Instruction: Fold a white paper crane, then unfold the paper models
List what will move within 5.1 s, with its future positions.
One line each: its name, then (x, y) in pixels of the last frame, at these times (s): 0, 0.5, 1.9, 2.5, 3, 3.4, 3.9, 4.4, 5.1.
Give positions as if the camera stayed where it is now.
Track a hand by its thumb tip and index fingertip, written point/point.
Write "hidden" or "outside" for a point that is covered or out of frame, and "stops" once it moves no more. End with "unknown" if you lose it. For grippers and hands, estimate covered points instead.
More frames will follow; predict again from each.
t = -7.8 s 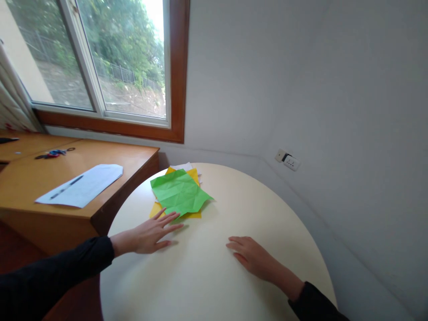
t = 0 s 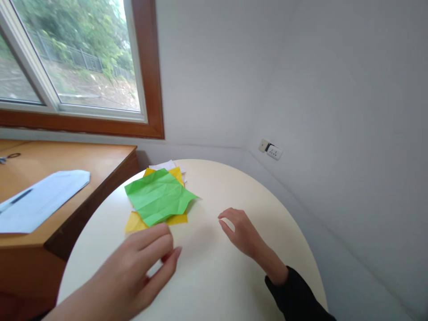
green creased paper sheet: (160, 196) (160, 196) (160, 196) (160, 196) (160, 196) (161, 195) (183, 209) (223, 262) (224, 266)
right hand: (221, 220)/(218, 221) (211, 240)/(208, 221) (209, 234)/(206, 220) (209, 235)/(206, 220) (210, 235)/(207, 220) (210, 235)/(206, 220) (221, 224)/(223, 207) (252, 209)/(250, 207) (222, 232)/(218, 216)

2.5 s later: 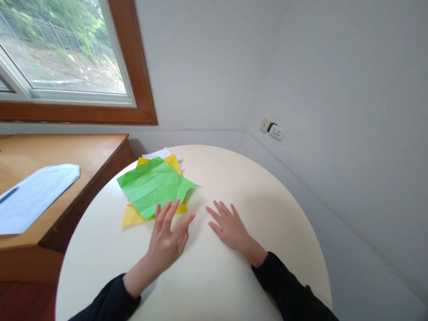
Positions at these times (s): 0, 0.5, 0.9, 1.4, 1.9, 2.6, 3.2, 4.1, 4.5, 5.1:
green creased paper sheet: (155, 187) (155, 187) (156, 186) (180, 201) (225, 256) (227, 254) (227, 255) (226, 244) (225, 241) (224, 240)
left hand: (181, 226)/(196, 216) (170, 223)/(168, 216) (169, 221)/(169, 212) (194, 250)/(203, 233) (206, 312)/(217, 306) (222, 259)/(222, 227) (222, 261)/(224, 233) (227, 284)/(234, 253) (231, 297)/(238, 264) (231, 295)/(238, 264)
right hand: (211, 223)/(207, 209) (212, 224)/(207, 209) (212, 223)/(207, 209) (223, 211)/(224, 194) (255, 195)/(252, 193) (224, 220)/(219, 204) (219, 224)/(216, 206) unknown

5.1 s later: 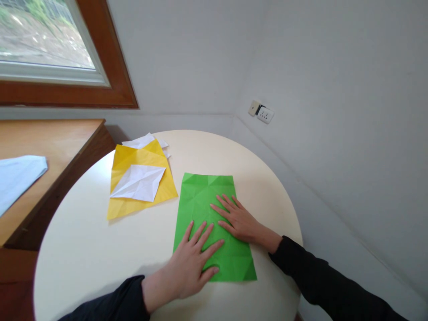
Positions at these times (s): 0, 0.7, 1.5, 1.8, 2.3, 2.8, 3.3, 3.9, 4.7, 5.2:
right hand: (219, 223)/(211, 206) (219, 224)/(211, 205) (218, 225)/(211, 205) (218, 225)/(210, 206) (218, 227)/(209, 207) (215, 225)/(207, 206) (200, 212)/(191, 200) unknown

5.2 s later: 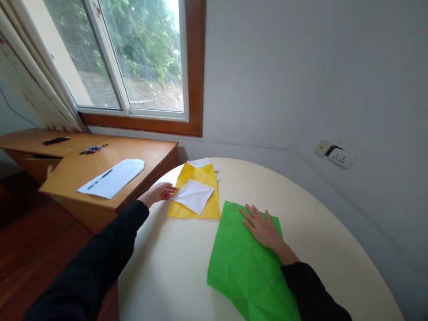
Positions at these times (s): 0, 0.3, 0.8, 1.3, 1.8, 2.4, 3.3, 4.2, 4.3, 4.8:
green creased paper sheet: (249, 257) (249, 257) (249, 257) (249, 257) (249, 257) (247, 253) (233, 265) stops
yellow creased paper sheet: (195, 191) (189, 191) (176, 192) stops
white creased paper square: (194, 195) (189, 196) (176, 195) stops
left hand: (175, 185)/(177, 187) (170, 186)/(170, 186) (160, 186)/(158, 186) (223, 211)/(223, 193) (243, 239)/(239, 217) (237, 231)/(234, 215) (228, 238)/(227, 221) (227, 240)/(232, 225) (226, 240)/(232, 225) (227, 239)/(228, 221)

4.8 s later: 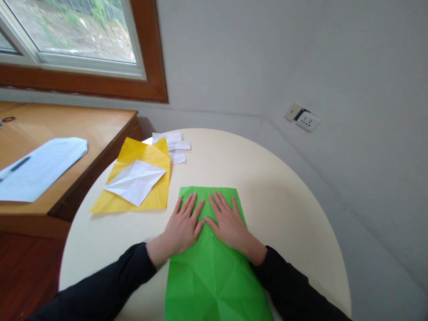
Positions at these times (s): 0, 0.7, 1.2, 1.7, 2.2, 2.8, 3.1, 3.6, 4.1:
green creased paper sheet: (213, 250) (213, 249) (213, 250) (214, 251) (214, 250) (213, 249) (211, 243) stops
left hand: (205, 221)/(204, 201) (205, 220)/(202, 199) (205, 220)/(202, 200) (204, 220)/(202, 200) (223, 258)/(225, 228) outside/(244, 291) (199, 290)/(215, 265) (192, 281)/(203, 250) (192, 282)/(204, 251)

